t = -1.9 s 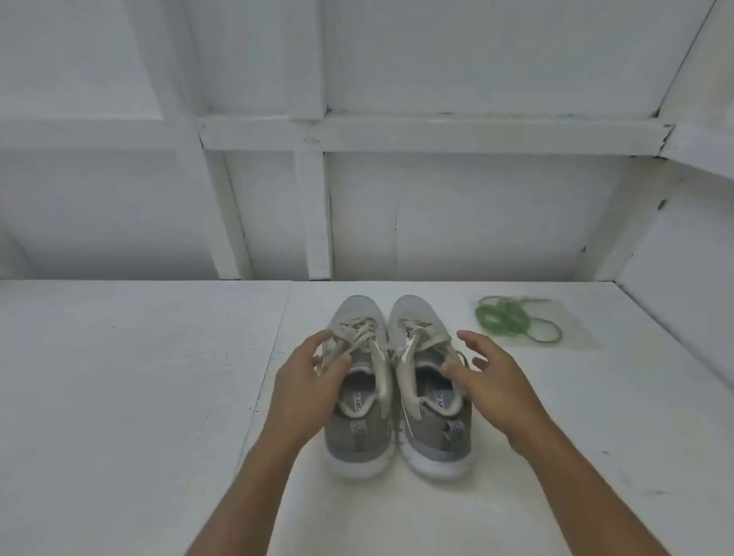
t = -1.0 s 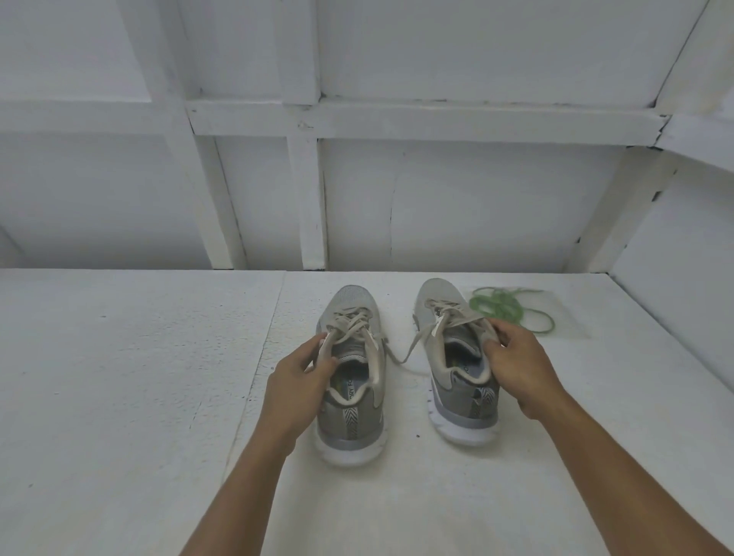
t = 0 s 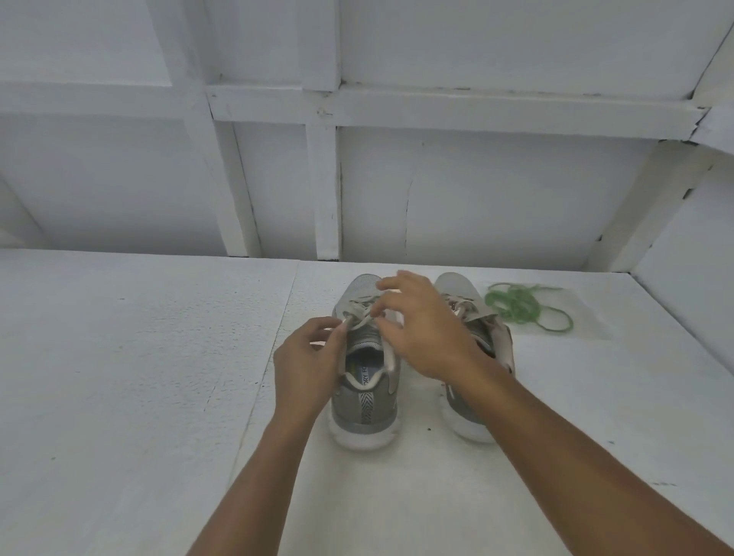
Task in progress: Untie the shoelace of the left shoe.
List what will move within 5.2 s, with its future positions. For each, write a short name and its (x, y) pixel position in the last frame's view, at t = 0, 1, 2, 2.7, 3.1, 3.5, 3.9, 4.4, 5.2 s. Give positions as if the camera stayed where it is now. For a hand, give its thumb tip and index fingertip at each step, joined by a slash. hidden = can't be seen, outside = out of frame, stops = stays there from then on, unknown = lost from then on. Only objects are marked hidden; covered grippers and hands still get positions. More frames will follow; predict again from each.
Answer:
beige shoelace: (364, 314) (347, 317) (361, 313) (374, 312) (380, 312) (392, 315) (368, 311) (380, 310) (359, 313)
left hand: (348, 318)/(346, 323) (331, 321)/(342, 324) (332, 319)/(340, 324) (340, 316)/(343, 322) (367, 305)/(370, 303) (388, 317)/(384, 314) (323, 279)/(322, 273) (370, 299)/(369, 301) (302, 303)/(308, 299)
right hand: (377, 314)/(371, 312) (347, 319)/(345, 315) (365, 312)/(373, 310) (398, 289)/(406, 281) (382, 324)/(396, 342) (397, 327)/(399, 354) stops

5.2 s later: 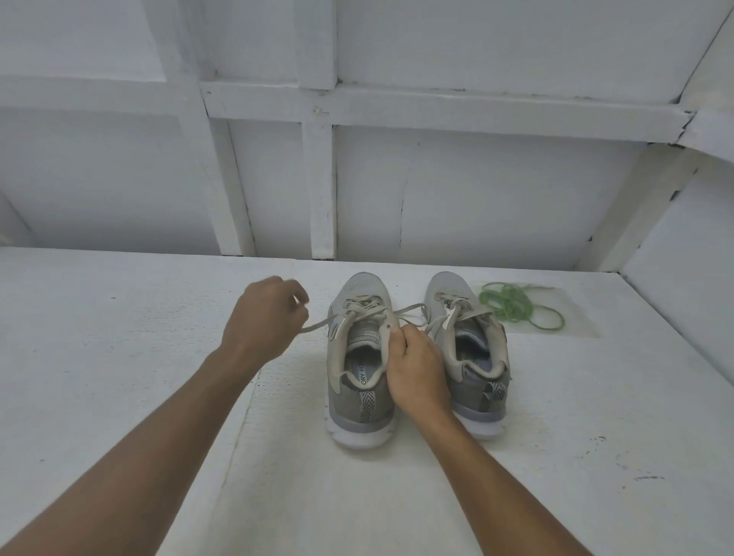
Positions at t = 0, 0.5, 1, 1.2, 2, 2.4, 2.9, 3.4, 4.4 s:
beige shoelace: (356, 312) (359, 310) (350, 309) (347, 309) (354, 308) (367, 304) (357, 310) (345, 313) (379, 311)
left hand: (299, 302)/(304, 298) (320, 307)/(319, 298) (313, 317)/(315, 307) (329, 303)/(329, 304) (334, 311)/(340, 312) stops
right hand: (397, 326)/(394, 347) (384, 323)/(390, 339) (361, 308)/(354, 307) (349, 310)/(351, 308) (359, 303)/(352, 292) (384, 276)/(386, 276) (370, 296)/(363, 294) (345, 307)/(345, 304) (421, 276)/(413, 280)

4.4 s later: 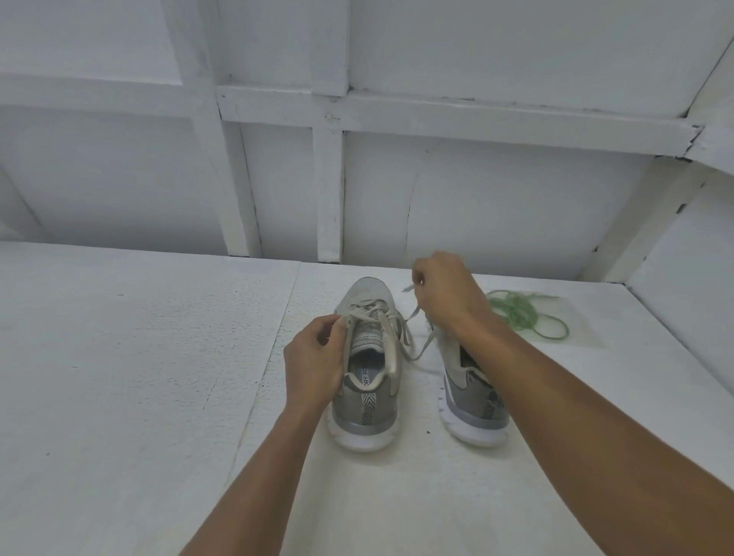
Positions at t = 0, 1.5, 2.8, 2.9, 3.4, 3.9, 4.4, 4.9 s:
beige shoelace: (384, 315) (382, 318) (368, 308) (367, 305) (363, 314) (361, 311) (374, 307) (366, 309)
left hand: (344, 313)/(350, 315) (389, 318)/(390, 312) (348, 286)/(349, 290) (328, 271)/(331, 276) (314, 318)/(310, 312) (355, 309)/(360, 308) (335, 312)/(350, 320) (339, 311)/(336, 326)
right hand: (428, 282)/(419, 285) (400, 317)/(397, 339) (402, 317)/(396, 338) (403, 317)/(399, 337) (399, 317)/(396, 338) (364, 312)/(360, 310) (397, 288)/(388, 289) (382, 295)/(377, 296)

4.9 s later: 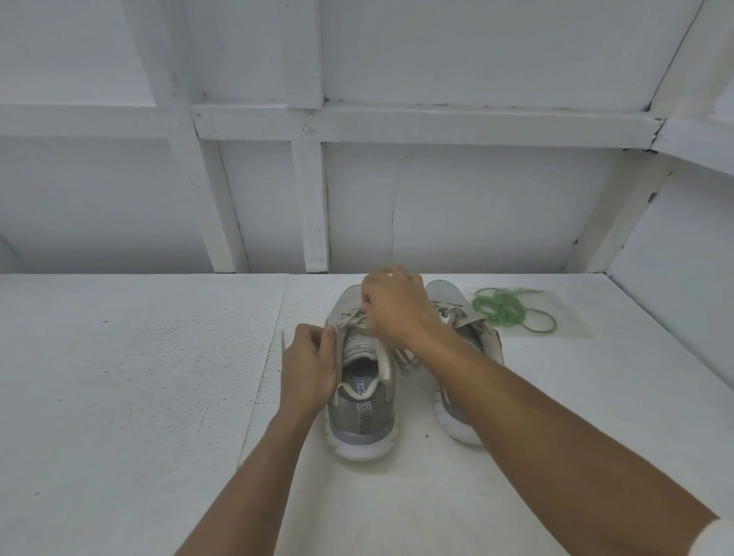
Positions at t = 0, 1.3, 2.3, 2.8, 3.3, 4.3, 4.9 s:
beige shoelace: (357, 318) (357, 318) (376, 321) (372, 317) (364, 316) (379, 322) (370, 317)
left hand: (330, 322)/(328, 337) (328, 323)/(328, 336) (335, 321)/(331, 334) (370, 321)/(366, 321) (337, 299)/(325, 307) (376, 317)/(378, 306) (356, 305)/(356, 279)
right hand: (371, 303)/(367, 303) (369, 304)/(361, 308) (412, 307)/(407, 308) (381, 317)/(383, 337) (393, 323)/(389, 343) stops

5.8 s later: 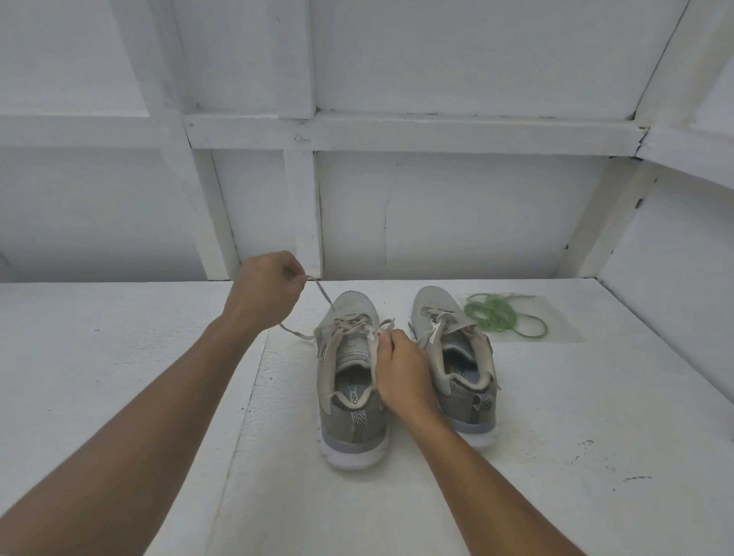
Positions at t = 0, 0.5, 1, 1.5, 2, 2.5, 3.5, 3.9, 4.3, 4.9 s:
beige shoelace: (342, 321) (344, 327) (341, 328) (358, 321) (360, 320) (341, 328) (363, 321) (369, 321) (380, 325) (355, 322)
left hand: (300, 272)/(302, 273) (312, 321)/(311, 322) (332, 322)/(341, 323) (317, 328)/(335, 331) (316, 329)/(333, 329) (315, 329)/(333, 331) (315, 329)/(333, 331) (314, 329)/(334, 330) (316, 329)/(335, 330) (340, 313)/(350, 308)
right hand: (386, 328)/(381, 346) (374, 327)/(382, 329) (350, 331)/(343, 326) (379, 301)/(377, 289) (381, 286)/(371, 289) (351, 327)/(348, 328) (381, 287)/(375, 294) (408, 272)/(400, 276) (444, 249)/(432, 253) (361, 312)/(372, 320)

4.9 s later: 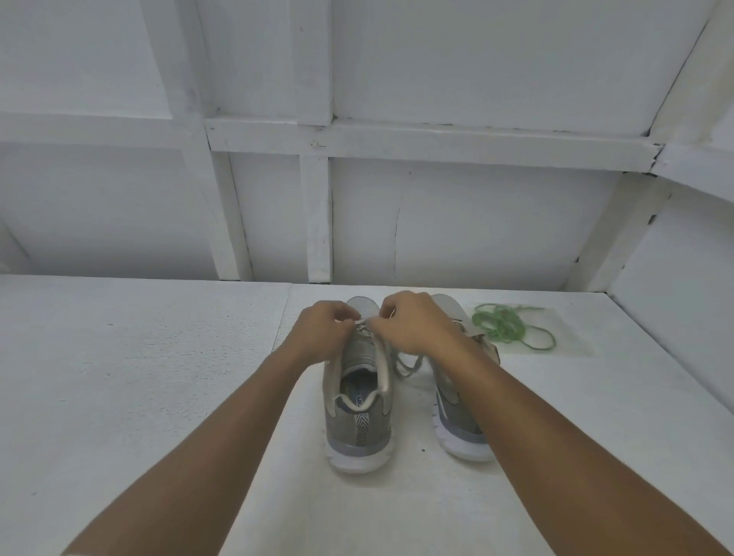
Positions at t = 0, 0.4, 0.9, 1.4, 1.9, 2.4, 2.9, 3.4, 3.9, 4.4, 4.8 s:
beige shoelace: (364, 327) (375, 327) (365, 327) (352, 321) (377, 328) (349, 321) (344, 328) (354, 328) (349, 331) stops
left hand: (349, 317)/(359, 312) (373, 335)/(369, 336) (361, 307)/(356, 304) (311, 277)/(303, 285) (378, 326)/(373, 327) (298, 268)/(301, 273) (283, 262)/(282, 266) (333, 323)/(327, 321) (335, 326)/(345, 329) (321, 333)/(339, 331) (322, 333)/(338, 332)
right hand: (370, 317)/(381, 325) (390, 330)/(388, 342) (397, 330)/(396, 335) (399, 330)/(397, 339) (397, 332)/(395, 342) (399, 332)/(396, 342) (401, 330)/(398, 341) (384, 331)/(388, 329) (362, 331)/(349, 330) (366, 330)/(365, 323) (363, 311)/(361, 294)

